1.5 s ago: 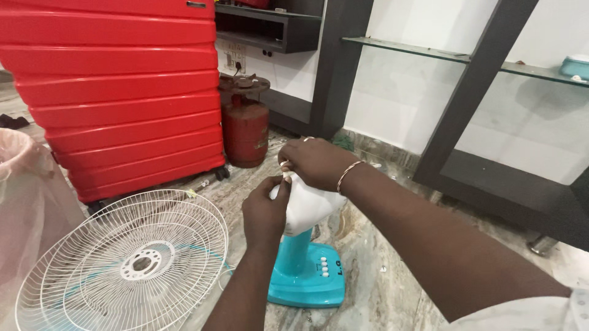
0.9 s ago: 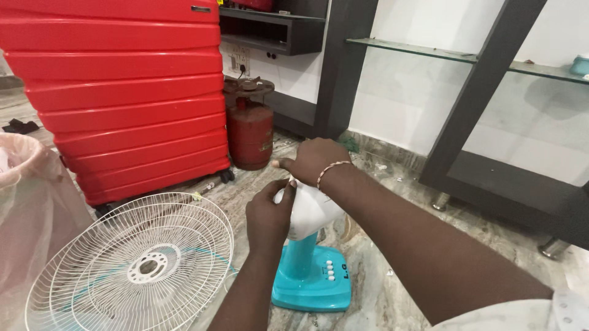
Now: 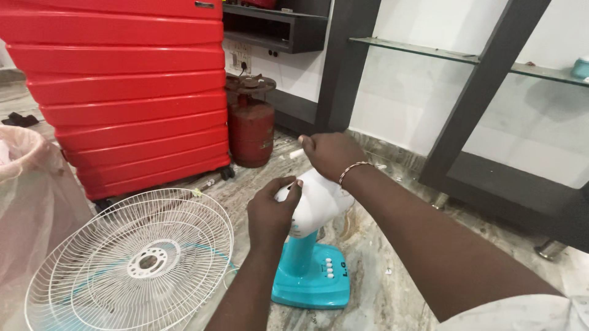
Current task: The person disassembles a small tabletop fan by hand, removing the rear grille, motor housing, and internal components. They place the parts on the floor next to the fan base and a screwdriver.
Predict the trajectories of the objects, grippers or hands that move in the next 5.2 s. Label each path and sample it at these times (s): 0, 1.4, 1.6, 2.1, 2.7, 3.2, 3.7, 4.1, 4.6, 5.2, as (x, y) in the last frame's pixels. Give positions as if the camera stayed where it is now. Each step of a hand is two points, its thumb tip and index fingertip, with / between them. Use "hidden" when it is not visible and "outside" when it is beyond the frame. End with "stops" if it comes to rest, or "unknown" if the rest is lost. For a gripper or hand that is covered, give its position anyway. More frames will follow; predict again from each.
round white vented motor cover: hidden hidden hidden hidden hidden (330, 180) (354, 180) (344, 184) (329, 186) (330, 185)
small white oscillation knob: (296, 154) hidden (178, 280) hidden hidden hidden hidden hidden hidden hidden
left hand: (300, 184)/(294, 181) (173, 281)/(177, 281) (180, 281)/(179, 276) (238, 306)/(245, 294) (254, 263)/(249, 251) (290, 205)/(268, 185) (287, 189)/(270, 170) (277, 182)/(265, 169) (256, 158)/(267, 163) (254, 158)/(268, 169)
right hand: (301, 139)/(315, 155) (293, 183)/(296, 177) (293, 184)/(298, 177) (293, 181)/(301, 177) (292, 182)/(299, 177) (314, 175)/(322, 161) (343, 188)/(355, 162) (349, 184)/(352, 163) (330, 191)/(330, 174) (345, 187)/(348, 173)

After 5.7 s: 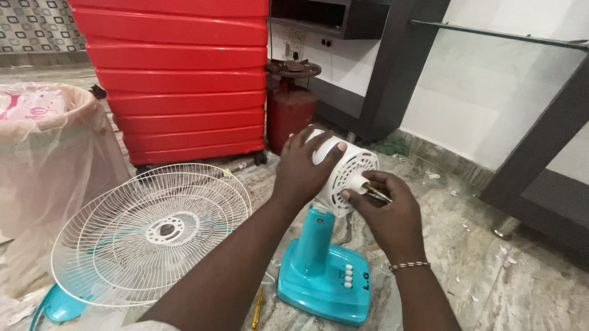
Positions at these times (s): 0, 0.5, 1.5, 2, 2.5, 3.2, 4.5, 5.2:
teal table fan body with white motor housing: (318, 223) (317, 228) (319, 221) (344, 208) (344, 268) (341, 276) (348, 279) (347, 274)
round white vented motor cover: (353, 182) (352, 184) (353, 169) (304, 145) (286, 239) (297, 240) (296, 235) (296, 228)
left hand: (342, 151)/(329, 135) (334, 140)/(331, 132) (349, 159)/(323, 122) (287, 139)/(282, 139) (278, 250)/(274, 246) (293, 249)/(285, 223) (295, 259)/(294, 217) (290, 247)/(275, 218)
right hand: (348, 198)/(366, 182) (349, 190)/(365, 187) (303, 234)/(324, 217) (344, 234)/(353, 201) (361, 291)/(354, 264) (351, 295)/(350, 266) (299, 262)/(312, 238) (303, 257)/(325, 221)

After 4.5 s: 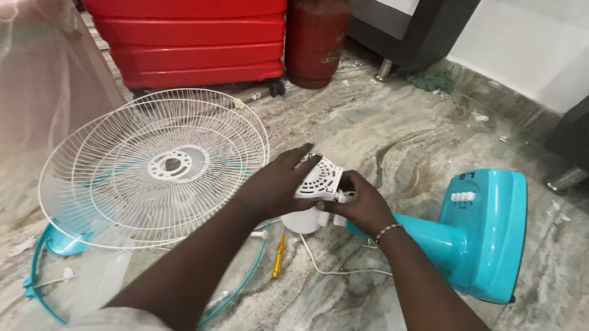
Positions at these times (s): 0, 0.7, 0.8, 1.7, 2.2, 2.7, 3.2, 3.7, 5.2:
teal table fan body with white motor housing: (377, 230) (377, 225) (379, 225) (401, 236) (398, 233) (405, 231) (416, 232) (424, 238) (395, 238)
round white vented motor cover: (318, 177) (318, 169) (319, 168) (312, 181) (315, 181) (317, 182) (321, 187) (328, 200) (343, 222)
left hand: (316, 204)/(317, 156) (311, 191)/(293, 156) (314, 189)/(292, 154) (316, 203)/(305, 170) (320, 208)/(307, 172) (325, 208)/(311, 171) (333, 212)/(319, 177) (345, 232)/(326, 182) (345, 245)/(330, 194)
right hand: (320, 207)/(334, 181) (325, 202)/(352, 162) (319, 200)/(357, 156) (301, 210)/(335, 151) (306, 206)/(322, 159) (306, 207)/(325, 159) (311, 212)/(330, 158) (322, 235)/(329, 167) (323, 200)/(332, 199)

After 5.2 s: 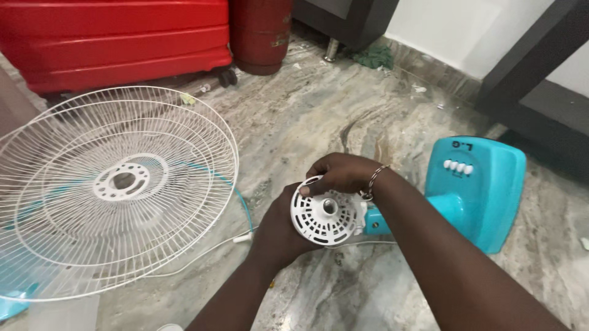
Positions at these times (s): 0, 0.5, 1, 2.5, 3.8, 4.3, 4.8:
teal table fan body with white motor housing: (379, 222) (377, 222) (374, 223) (387, 210) (386, 209) (378, 208) (377, 212)
round white vented motor cover: (325, 212) (323, 213) (322, 211) (313, 192) (318, 187) (322, 190) (326, 199)
left hand: (335, 238)/(311, 186) (332, 239)/(308, 187) (332, 234)/(308, 188) (323, 228)/(304, 173) (326, 222)/(307, 175) (331, 225)/(308, 178) (331, 234)/(310, 185)
right hand: (303, 193)/(309, 190) (304, 184)/(303, 188) (303, 183)/(305, 185) (330, 166)/(326, 167) (330, 158)/(325, 161) (312, 158)/(313, 162) (303, 176)/(307, 180)

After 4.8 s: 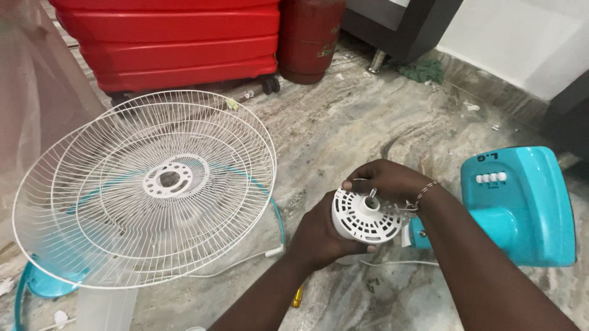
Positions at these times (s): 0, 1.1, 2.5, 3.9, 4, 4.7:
teal table fan body with white motor housing: (423, 234) (418, 230) (443, 217) (442, 217) (442, 215) (427, 228)
round white vented motor cover: (366, 213) (366, 213) (362, 201) (368, 207) (368, 206) (374, 211)
left hand: (373, 252)/(351, 198) (373, 244)/(349, 197) (379, 235)/(347, 186) (331, 199)/(348, 192) stops
right hand: (344, 188)/(347, 192) (338, 186)/(343, 189) (367, 180)/(365, 180) (363, 177)/(359, 179) (361, 177)/(360, 180) (351, 186)/(352, 188)

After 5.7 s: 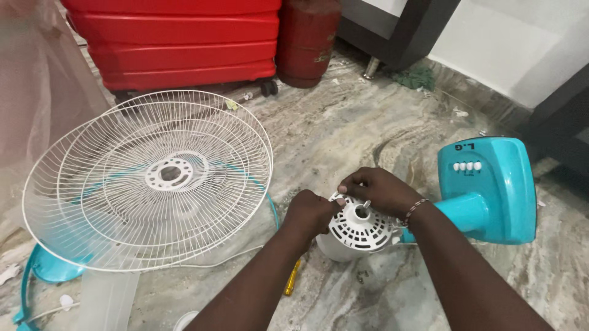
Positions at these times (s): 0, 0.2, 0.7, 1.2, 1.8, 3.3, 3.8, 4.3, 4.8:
teal table fan body with white motor housing: (431, 219) (429, 216) (431, 214) (430, 221) (425, 213) (402, 222) (400, 215) (399, 211) (401, 207)
round white vented motor cover: (362, 222) (362, 219) (354, 212) (350, 223) (350, 215) (348, 199) (351, 191) (346, 177) (343, 150)
left hand: (345, 201)/(330, 218) (343, 200)/(328, 213) (337, 194)/(325, 209) (346, 206)/(320, 200) (341, 198)/(319, 214) (366, 238)/(335, 186) (367, 231)/(339, 183) (369, 224)/(337, 173) (347, 206)/(322, 175)
right hand: (341, 191)/(343, 194) (341, 191)/(342, 191) (349, 187)/(347, 190) (342, 194)/(340, 195) (337, 190)/(337, 186) (368, 172)/(367, 170) (377, 163)/(373, 158) (373, 139)/(368, 135) (375, 129)/(369, 122)

